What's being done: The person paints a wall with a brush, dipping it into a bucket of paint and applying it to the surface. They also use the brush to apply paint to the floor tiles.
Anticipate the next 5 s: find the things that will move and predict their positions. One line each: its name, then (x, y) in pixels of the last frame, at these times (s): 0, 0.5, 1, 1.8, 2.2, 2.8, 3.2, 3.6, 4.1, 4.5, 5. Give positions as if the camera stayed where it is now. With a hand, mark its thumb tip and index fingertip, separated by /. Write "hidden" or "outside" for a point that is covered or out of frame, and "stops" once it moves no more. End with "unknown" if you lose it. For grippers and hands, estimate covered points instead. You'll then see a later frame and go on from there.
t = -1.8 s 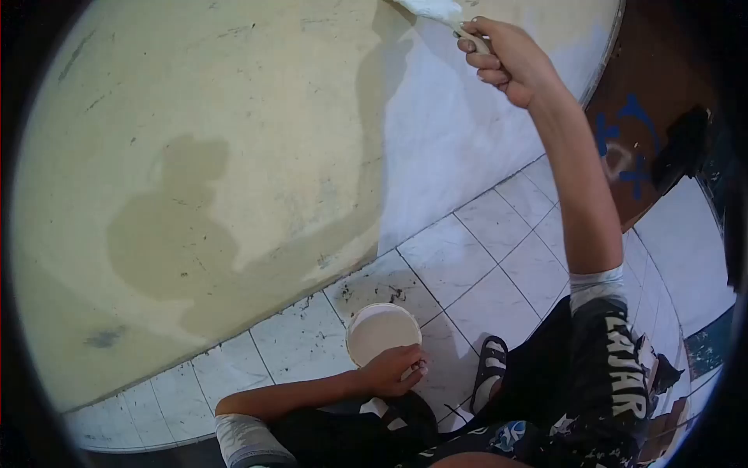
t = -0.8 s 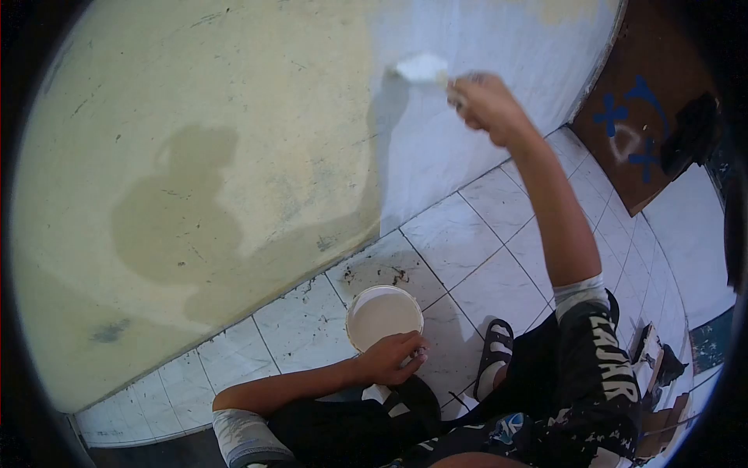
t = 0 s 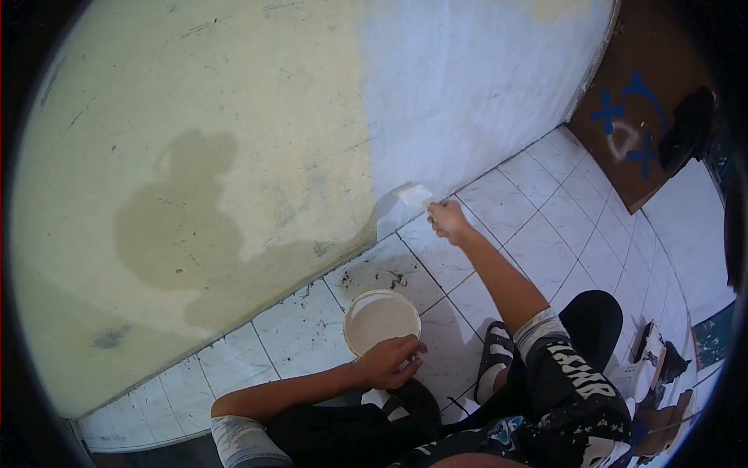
white paintbrush: (422, 202) (468, 13) (423, 211) (365, 321) (368, 327) (368, 329) (396, 309) (400, 312) (399, 207) (389, 71) (356, 92)
left hand: (420, 362)/(421, 353) (421, 359)/(423, 350) (425, 369)/(422, 363) (405, 397)/(396, 394) (406, 397)/(397, 394) (405, 396)/(397, 392) (405, 396)/(397, 390) (403, 396)/(393, 392) (399, 410)/(389, 398) (425, 407)/(415, 392) (424, 389)/(418, 372)
right hand: (427, 204)/(429, 211) (488, 16)/(482, 31) (432, 214)/(435, 219) (384, 327)/(374, 319) (384, 332)/(379, 327) (382, 332)/(378, 328) (410, 297)/(419, 300) (421, 297)/(423, 306) (438, 214)/(428, 223) (409, 122)/(407, 107) (377, 138)/(375, 105)

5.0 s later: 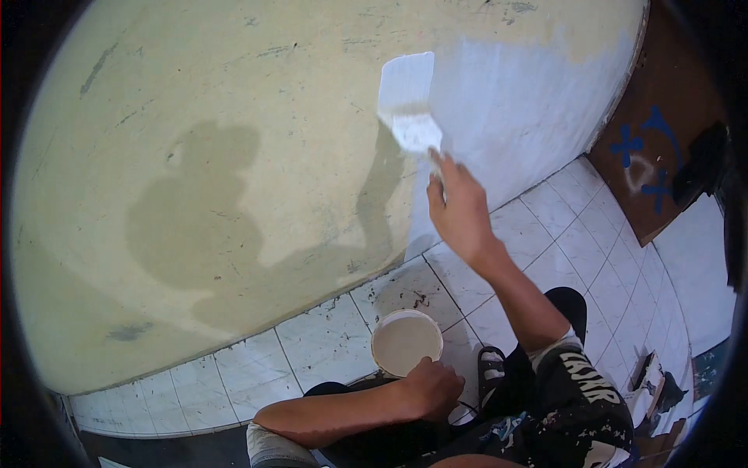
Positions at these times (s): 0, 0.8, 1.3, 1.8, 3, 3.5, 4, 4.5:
white paintbrush: (421, 137) (408, 222) (426, 154) (412, 188) (412, 211) (419, 224) (421, 162) (416, 243)
left hand: (451, 401)/(446, 386) (454, 406)/(446, 391) (453, 409)/(446, 391) (451, 403)/(445, 386) (453, 403)/(447, 387) (459, 414)/(450, 396) stops
right hand: (436, 182)/(437, 152) (420, 248)/(418, 228) (447, 169)/(442, 150) (422, 223)/(419, 198) (418, 239)/(420, 216) (428, 239)/(427, 227) (430, 196)/(432, 173) (424, 260)/(423, 247)

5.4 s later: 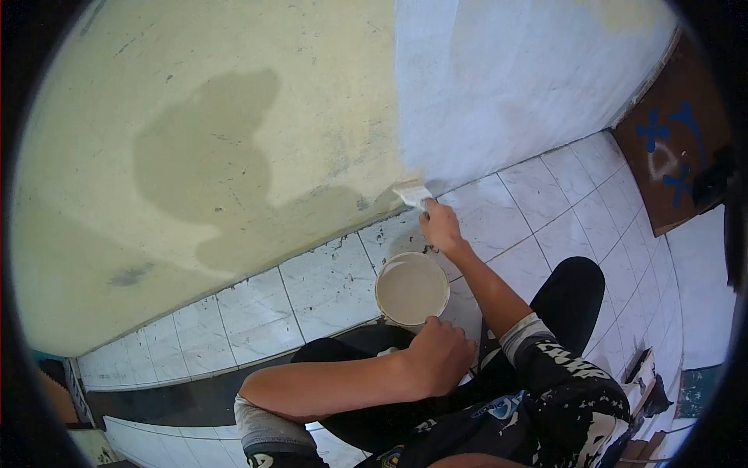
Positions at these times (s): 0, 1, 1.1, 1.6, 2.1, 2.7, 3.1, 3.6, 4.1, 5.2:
white paintbrush: (418, 199) (418, 140) (423, 170) (477, 14) (473, 123) (489, 24) (446, 192) (514, 0) (424, 179) (404, 295)
left hand: (461, 368)/(455, 351) (457, 371)/(453, 347) (456, 373)/(452, 350) (463, 372)/(458, 348) (468, 379)/(462, 356) (465, 368)/(459, 344) (464, 368)/(460, 350) (466, 366)/(458, 344) (456, 367)/(451, 346) (443, 363)/(443, 346)
right hand: (422, 215)/(424, 202) (427, 174)/(426, 151) (440, 189)/(437, 170) (485, 47)/(492, 24) (483, 143)/(487, 125) (496, 55)/(500, 38) (455, 202)/(458, 193) (525, 34)/(524, 19) (433, 200)/(435, 183) (417, 294)/(415, 290)

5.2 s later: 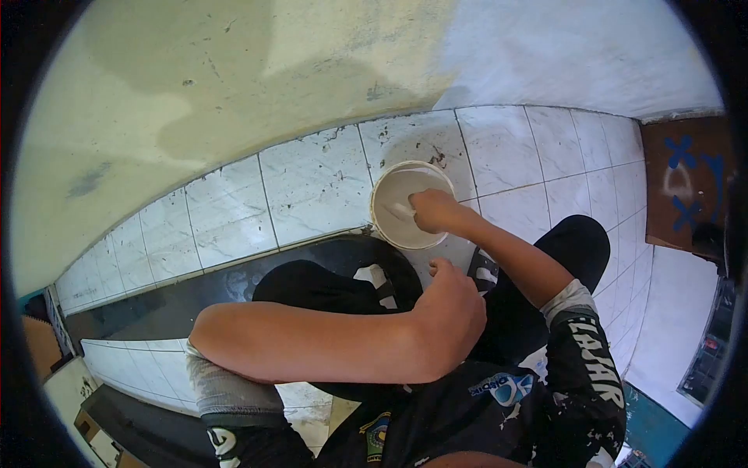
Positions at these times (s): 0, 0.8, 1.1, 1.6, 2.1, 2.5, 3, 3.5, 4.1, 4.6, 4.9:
white paintbrush: (404, 211) (402, 206) (399, 208) (396, 208) (415, 206) (404, 212) (403, 211) (438, 206) (456, 175) (417, 156) (436, 128)
white paint bucket: (413, 205) (413, 205) (413, 205) (413, 205) (413, 205) (413, 205) (413, 205) (413, 205) (413, 205) (376, 201) (371, 200)
left hand: (453, 321)/(455, 298) (452, 315)/(450, 296) (451, 314)/(449, 296) (451, 317)/(447, 298) (454, 317)/(453, 297) (455, 312)/(451, 293) (449, 315)/(446, 295) (448, 323)/(447, 303) (456, 327)/(453, 306) (450, 330)/(448, 309) (447, 343)/(445, 323)
right hand: (421, 214)/(418, 208) (415, 213)/(410, 207) (414, 214)/(408, 208) (414, 213)/(410, 204) (432, 216)/(433, 206) (419, 216)/(415, 209) (417, 214)/(415, 205) (470, 216)/(469, 205) (475, 205)/(468, 190) (433, 186)/(426, 175) (458, 161)/(450, 148)

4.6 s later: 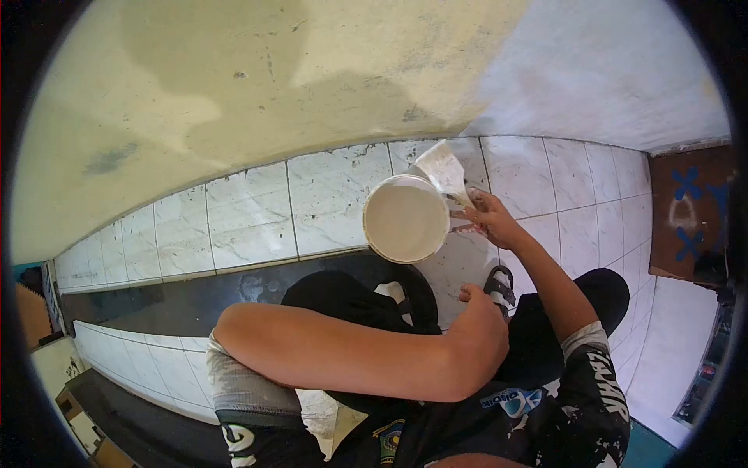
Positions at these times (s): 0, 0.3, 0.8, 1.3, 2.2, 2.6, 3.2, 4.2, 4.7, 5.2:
white paintbrush: (450, 179) (474, 154) (480, 165) (460, 158) (472, 143) (464, 157) (464, 149) (503, 120) (485, 124) (483, 130)
left hand: (480, 342)/(478, 323) (480, 352)/(477, 334) (430, 319)/(420, 299) (402, 303)/(394, 299) stops
right hand: (464, 208)/(457, 198) (492, 187)/(484, 174) (487, 178)/(483, 184) (462, 169)/(460, 177) (475, 157)/(473, 166) (466, 167)/(465, 176) (467, 161)/(464, 167) (507, 137)/(503, 145) (485, 139)/(483, 147) (485, 143)/(483, 151)

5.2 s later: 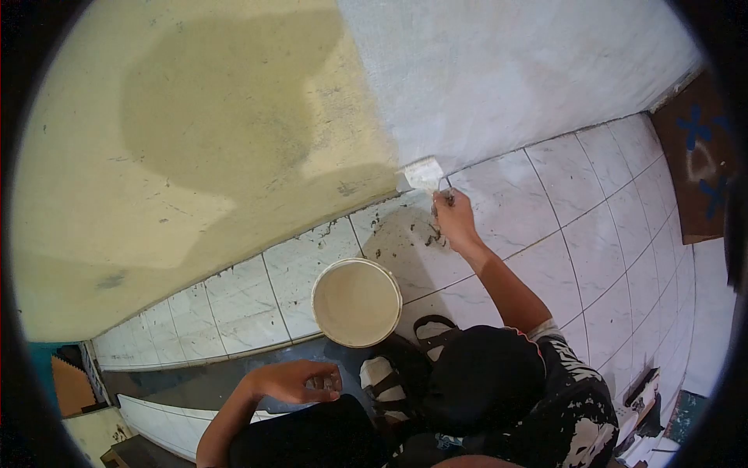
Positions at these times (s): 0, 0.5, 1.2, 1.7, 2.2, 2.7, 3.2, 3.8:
white paintbrush: (429, 179) (434, 160) (433, 185) (420, 206) (412, 206) (431, 154) (449, 195) (481, 143)
right hand: (434, 194)/(436, 203) (442, 181)/(442, 192) (437, 195)/(439, 203) (427, 220)/(428, 228) (416, 216)/(418, 222) (447, 182)/(446, 196) (454, 206)/(456, 215) (494, 164)/(493, 177)

